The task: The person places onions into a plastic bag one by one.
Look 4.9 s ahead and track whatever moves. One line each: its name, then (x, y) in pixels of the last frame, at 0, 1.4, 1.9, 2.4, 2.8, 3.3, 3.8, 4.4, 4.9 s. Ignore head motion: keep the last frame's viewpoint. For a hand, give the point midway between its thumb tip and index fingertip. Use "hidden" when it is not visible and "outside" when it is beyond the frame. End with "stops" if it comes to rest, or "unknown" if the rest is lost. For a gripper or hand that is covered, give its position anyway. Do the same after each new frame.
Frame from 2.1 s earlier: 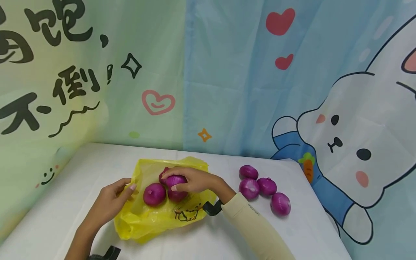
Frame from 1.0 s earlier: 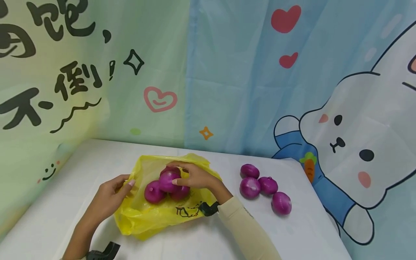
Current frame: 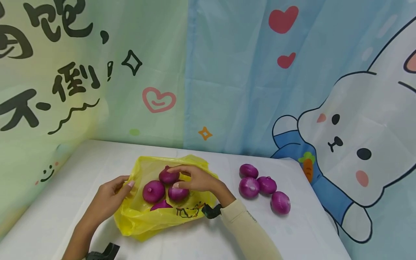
purple onion: (249, 188) (249, 188) (249, 188) (248, 188) (244, 187) (239, 184) (238, 184) (231, 177) (226, 170)
right hand: (178, 177) (229, 168) (249, 172) (252, 176) (243, 181) (243, 182) (243, 181) (237, 174) (234, 169)

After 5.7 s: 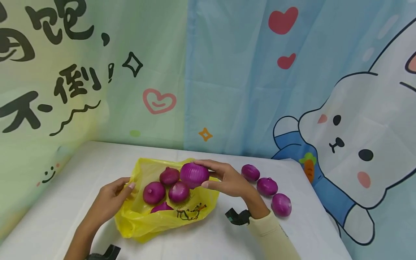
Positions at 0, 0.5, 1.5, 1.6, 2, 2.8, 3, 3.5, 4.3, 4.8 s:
purple onion: (194, 175) (176, 181) (171, 177) (172, 176) (177, 172) (191, 184) stops
right hand: (203, 172) (184, 177) (176, 174) (177, 173) (181, 169) (188, 171) (189, 170) (195, 166) (221, 161) (240, 169)

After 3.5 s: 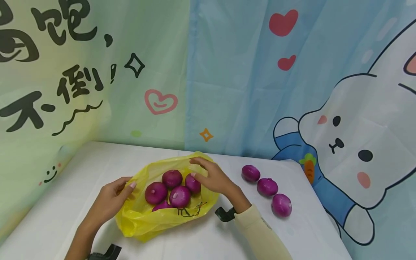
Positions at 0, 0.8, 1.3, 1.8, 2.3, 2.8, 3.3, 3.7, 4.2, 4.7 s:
purple onion: (281, 205) (281, 205) (281, 205) (281, 205) (281, 205) (281, 205) (281, 204) (278, 199) (266, 188) (245, 183)
right hand: (196, 166) (222, 161) (241, 169) (269, 182) (284, 188) (287, 197) (284, 197) (282, 194) (270, 184) (250, 180)

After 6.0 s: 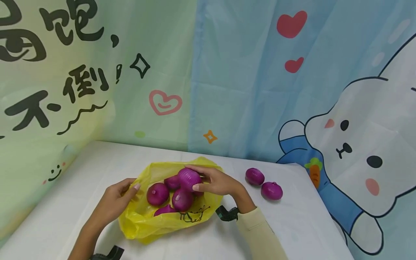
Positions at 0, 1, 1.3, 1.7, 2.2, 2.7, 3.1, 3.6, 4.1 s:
purple onion: (189, 179) (177, 178) (173, 184) stops
right hand: (195, 176) (182, 173) (184, 170) (188, 172) (198, 168) (230, 157) (247, 167) (276, 172) (285, 180)

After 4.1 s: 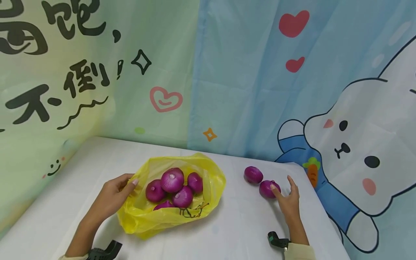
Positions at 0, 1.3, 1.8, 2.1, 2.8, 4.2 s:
purple onion: (269, 189) (274, 186) (270, 180) (265, 175) (252, 174) (186, 176)
right hand: (283, 179) (278, 179) (274, 175) (269, 170) (258, 171) (193, 171)

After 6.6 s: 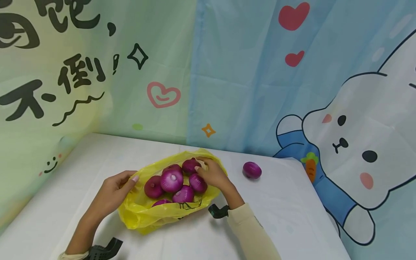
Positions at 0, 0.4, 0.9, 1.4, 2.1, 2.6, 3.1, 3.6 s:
right hand: (201, 161) (213, 154) (233, 154) (245, 159) (261, 163) (255, 164) (253, 166) (247, 163)

